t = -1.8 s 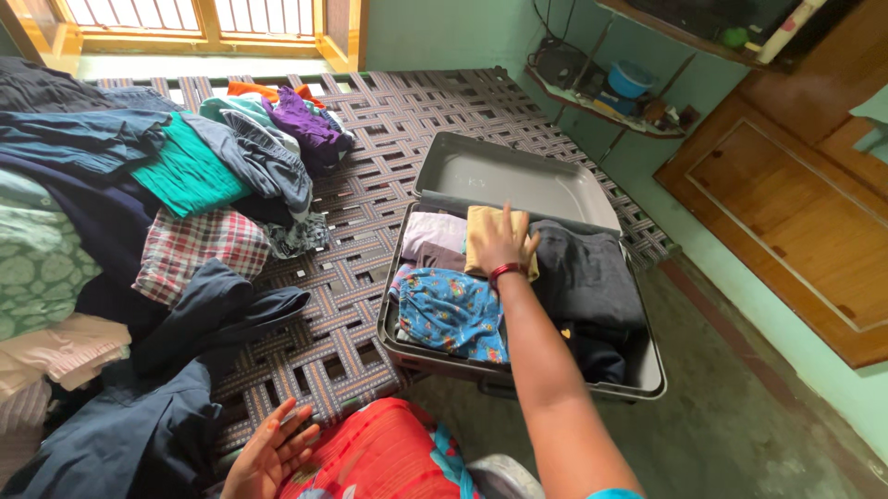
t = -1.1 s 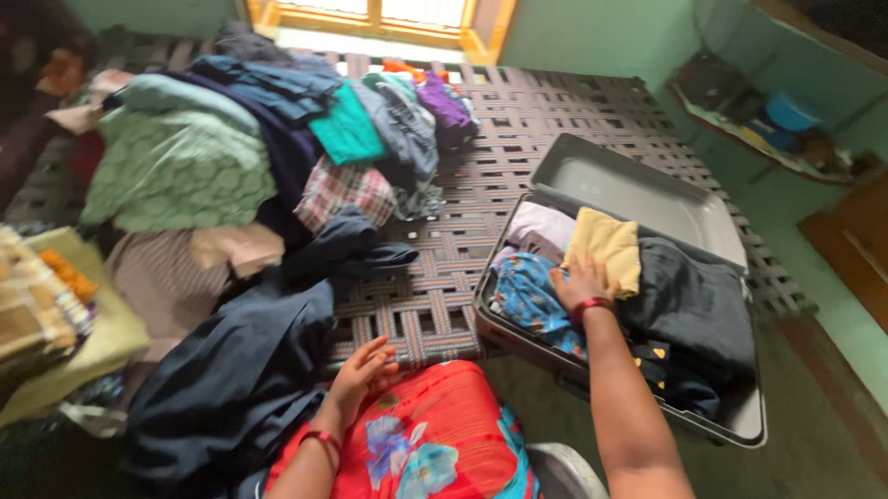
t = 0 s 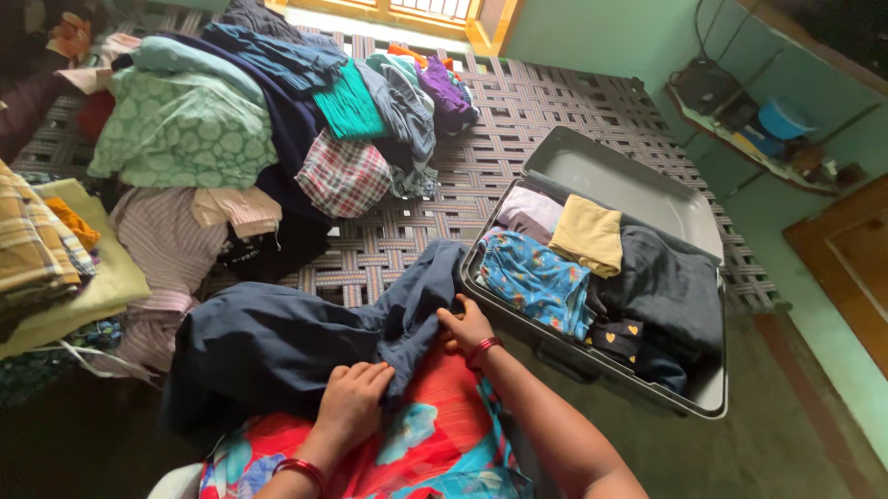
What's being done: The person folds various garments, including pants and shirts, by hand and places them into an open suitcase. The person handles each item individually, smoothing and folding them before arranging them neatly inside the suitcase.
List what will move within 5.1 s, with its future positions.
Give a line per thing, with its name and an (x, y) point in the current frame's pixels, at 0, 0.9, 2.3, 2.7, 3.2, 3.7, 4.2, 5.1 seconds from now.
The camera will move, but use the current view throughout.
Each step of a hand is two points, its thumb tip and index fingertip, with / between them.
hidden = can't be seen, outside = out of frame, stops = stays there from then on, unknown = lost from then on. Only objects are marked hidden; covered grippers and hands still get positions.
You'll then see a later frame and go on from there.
navy blue garment: (312, 344) (307, 341) (326, 354) (332, 349) (347, 256) (330, 103) (361, 347) (380, 276)
left hand: (379, 402)/(390, 369) (361, 313)/(340, 302) (340, 300)/(334, 312) (343, 304)/(336, 301) (335, 282)/(296, 246) (230, 69)/(193, 40) (396, 437)/(405, 391) (211, 260)/(227, 246)
right hand: (440, 310)/(454, 296) (445, 309)/(447, 303) (436, 238)/(435, 231) (414, 259)/(432, 240) (457, 121)/(471, 93) outside (641, 342)/(636, 319) (757, 364)/(764, 348)

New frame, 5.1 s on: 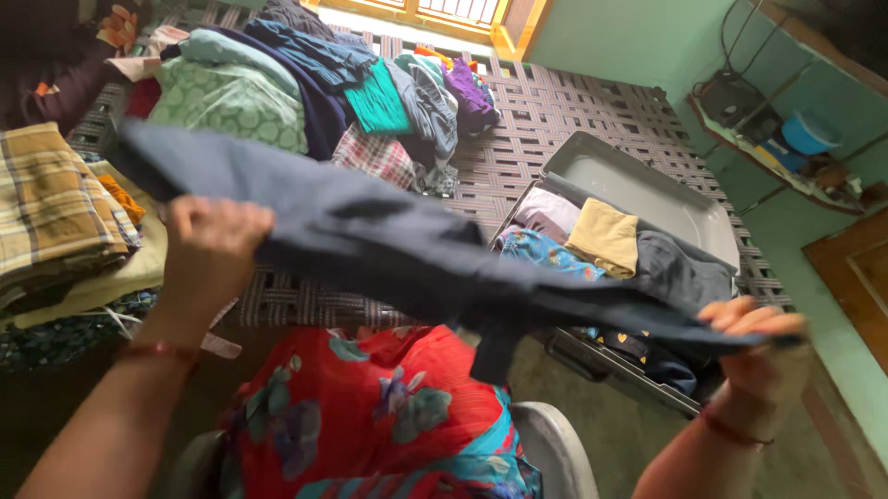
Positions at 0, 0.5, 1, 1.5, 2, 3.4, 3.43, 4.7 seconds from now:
navy blue garment: (402, 256) (367, 320) (415, 336) (416, 338) (393, 311) (374, 315) (378, 319) (390, 351)
left hand: (252, 234)/(267, 222) (215, 349)/(223, 339) (305, 221)/(304, 202) (410, 308)/(374, 286) (433, 422)/(434, 347) (356, 327)/(347, 294) (361, 326)/(352, 291) (360, 356)/(380, 361)
right hand: (751, 350)/(758, 336) (659, 437)/(647, 423) (622, 481)/(607, 475) (620, 480)/(609, 473) (597, 371)/(588, 360) (438, 377)/(418, 356) (443, 387)/(424, 365) (429, 324)/(444, 300)

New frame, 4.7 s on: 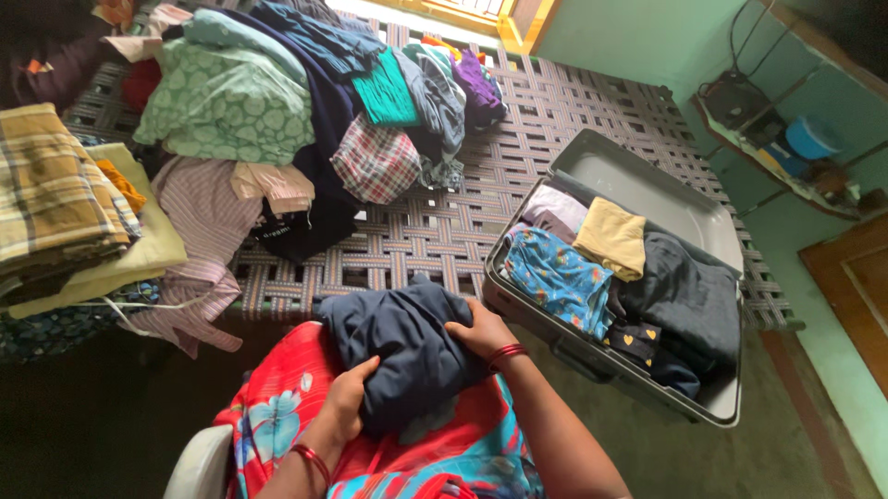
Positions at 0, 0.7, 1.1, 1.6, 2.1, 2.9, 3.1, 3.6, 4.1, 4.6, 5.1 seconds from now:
navy blue garment: (405, 349) (412, 368) (418, 353) (531, 316) (659, 331) (654, 341) (656, 340) (677, 331) stops
left hand: (374, 352)/(393, 358) (394, 372)/(413, 381) (376, 354)/(401, 360) (438, 322)/(448, 315) (491, 348)/(497, 345) (484, 345)/(486, 342) (488, 342)/(491, 343) (462, 322)/(465, 322) (371, 300)/(377, 303) (362, 282)/(367, 282) (319, 184)/(285, 167)
right hand: (446, 323)/(460, 299) (399, 356)/(394, 322) (448, 394)/(409, 351) (630, 297)/(626, 287) (662, 369)/(667, 329) (615, 307)/(636, 282) (616, 304)/(637, 280) (595, 281)/(620, 259) (535, 275)/(556, 252) (492, 266)/(511, 245) (490, 264)/(509, 244)

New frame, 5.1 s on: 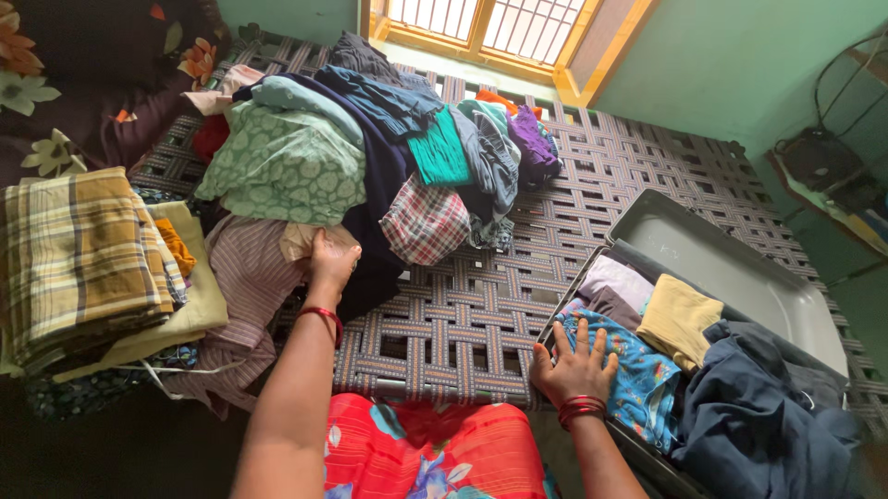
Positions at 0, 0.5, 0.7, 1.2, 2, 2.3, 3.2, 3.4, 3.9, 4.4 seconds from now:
pale pink garment: (314, 241) (386, 306) (390, 324) outside stops
green patterned garment: (284, 166) (284, 166) (284, 166) (306, 203) (402, 377) (393, 387) (393, 387) (393, 387) (393, 387) (363, 340)
light blue dotted pants: (308, 103) (308, 103) (308, 103) (308, 103) (392, 364) (465, 398) outside outside outside outside
left hand: (356, 248)/(324, 230) (435, 363)/(430, 366) (450, 386)/(442, 376) (341, 217)/(343, 187) (397, 350)/(340, 300) (478, 371)/(441, 346) (454, 447)/(476, 444) (465, 471)/(476, 450) (465, 435)/(474, 419) (338, 344)/(318, 336)
right hand: (536, 347)/(559, 323) (538, 347)/(559, 323) (538, 348)/(559, 325) (539, 349)/(560, 325) (542, 357)/(562, 334) (541, 357)/(561, 333) (498, 415)/(511, 384) (471, 481)/(486, 424) outside (557, 490)/(552, 472)

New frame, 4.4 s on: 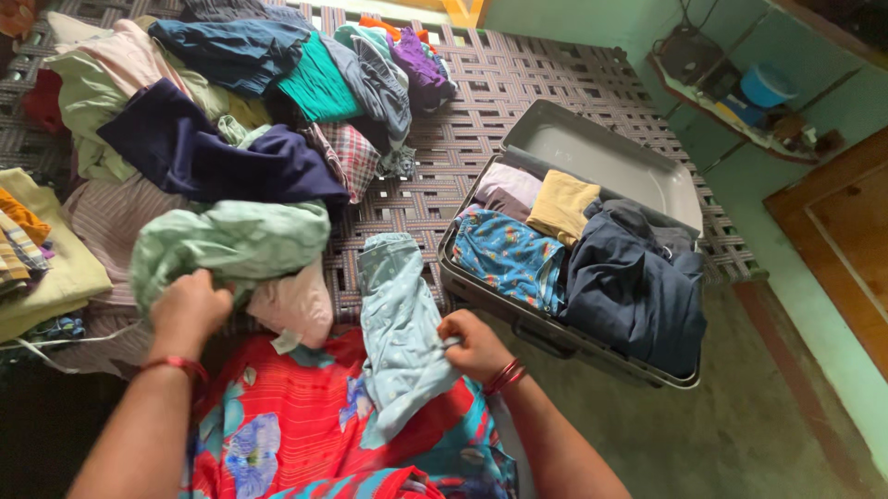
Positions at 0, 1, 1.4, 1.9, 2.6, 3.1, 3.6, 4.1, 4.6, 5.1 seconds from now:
green patterned garment: (229, 247) (136, 296) stops
light blue dotted pants: (402, 333) (405, 322) (417, 353) (314, 293) (327, 306) (312, 303) (311, 309) (302, 308) (307, 311) (291, 312)
left hand: (232, 280)/(210, 277) (369, 328)/(397, 340) (339, 273)/(375, 273) (219, 278)/(218, 268) (290, 331)/(284, 323) (305, 283)/(284, 276) (297, 298)/(290, 289) (316, 350)/(304, 350) (298, 311)/(295, 290) (330, 334)/(280, 263)
right hand: (449, 351)/(444, 339) (435, 405)/(406, 384) (560, 389)/(502, 385) (442, 328)/(421, 326) (337, 284)/(331, 289) (335, 287)/(322, 295) (339, 276)/(328, 279) (326, 258)/(323, 256) (322, 263)/(320, 261) (309, 305)/(303, 301)

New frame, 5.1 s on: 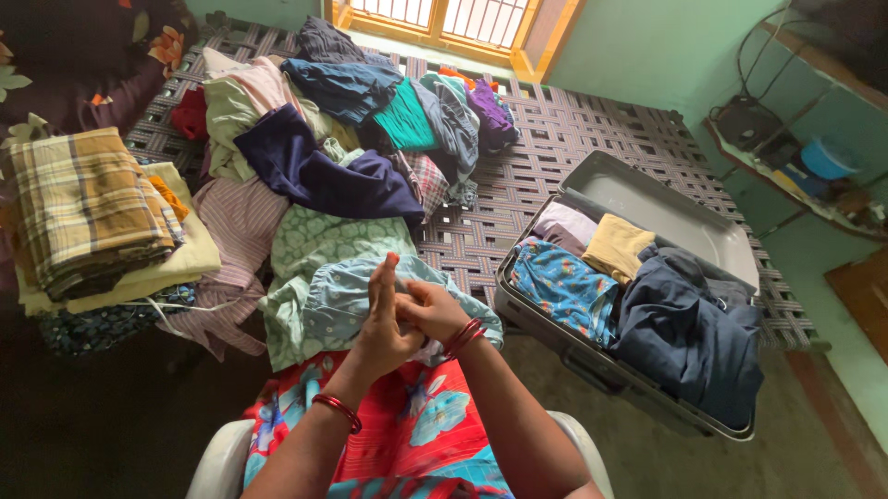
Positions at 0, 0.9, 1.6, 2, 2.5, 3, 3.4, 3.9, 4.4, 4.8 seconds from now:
light blue dotted pants: (388, 298) (447, 294) (428, 275) (446, 295) (439, 294) (434, 294) (438, 291) (439, 293) stops
left hand: (414, 326)/(387, 255) (358, 276)/(339, 278) (238, 203)/(215, 209) (291, 224)/(281, 220) (396, 246)/(392, 244) (398, 246)/(397, 237) (412, 247)/(412, 245) (374, 241)/(376, 230) (398, 264)/(387, 245) (402, 274)/(377, 242)
right hand: (396, 299)/(389, 296) (562, 261)/(558, 252) (663, 285)/(671, 270) (656, 303)/(658, 286) (661, 312)/(661, 300) (650, 287)/(648, 276) (556, 272)/(557, 270) (561, 270)/(564, 268) (556, 269)/(564, 265) (577, 272)/(598, 257)

